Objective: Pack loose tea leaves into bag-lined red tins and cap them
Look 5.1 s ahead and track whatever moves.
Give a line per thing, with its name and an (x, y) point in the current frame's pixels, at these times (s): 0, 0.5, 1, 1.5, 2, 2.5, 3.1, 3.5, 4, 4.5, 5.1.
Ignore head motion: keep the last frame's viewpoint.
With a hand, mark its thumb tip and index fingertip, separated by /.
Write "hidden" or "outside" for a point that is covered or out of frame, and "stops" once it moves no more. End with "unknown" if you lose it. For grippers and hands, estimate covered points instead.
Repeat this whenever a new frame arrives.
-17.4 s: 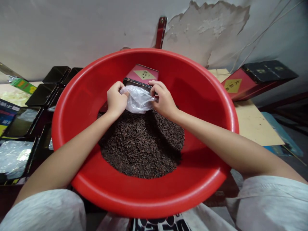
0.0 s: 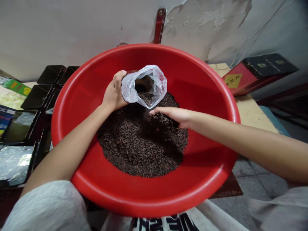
red tea tin with yellow diamond label: (138, 81) (132, 76) (129, 78) (136, 79) (135, 79) (135, 80) (136, 80) (135, 77) stops
clear plastic liner bag: (144, 86) (136, 86) (138, 80) (143, 83) (141, 80) (146, 83) (146, 83) (139, 85) (138, 83) (143, 83) (144, 86)
handful of dark tea leaves: hidden hidden hidden hidden hidden hidden (157, 115) (166, 91) (142, 79) hidden hidden
left hand: (137, 100)/(128, 74) (136, 99)/(127, 74) (136, 98)/(126, 73) (135, 97)/(126, 74) (134, 99)/(125, 73) (135, 101)/(126, 73) (136, 101)/(126, 73) (135, 98)/(127, 73) (136, 99)/(128, 73) (135, 96)/(127, 73) (133, 94)/(127, 73)

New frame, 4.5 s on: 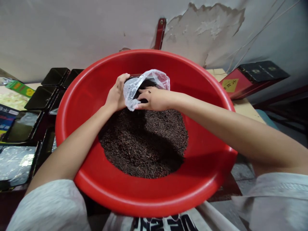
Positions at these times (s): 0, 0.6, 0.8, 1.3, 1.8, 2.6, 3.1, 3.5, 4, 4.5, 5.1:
clear plastic liner bag: (146, 86) (146, 89) (147, 91) (148, 92) (148, 92) (143, 93) (142, 89) (147, 93) (146, 93) (142, 93) (145, 89)
handful of dark tea leaves: hidden hidden hidden hidden (144, 124) (153, 94) (145, 93) (148, 106) (152, 123) (150, 92) hidden
right hand: (136, 109)/(136, 100) (149, 114)/(139, 110) (139, 149)/(135, 133) (122, 131)/(120, 116) (138, 121)/(135, 122) (143, 86)/(144, 85) (142, 96)/(139, 88) (146, 161)/(137, 127) (147, 131)/(144, 121) (142, 94)/(143, 90) (138, 130)/(139, 121)

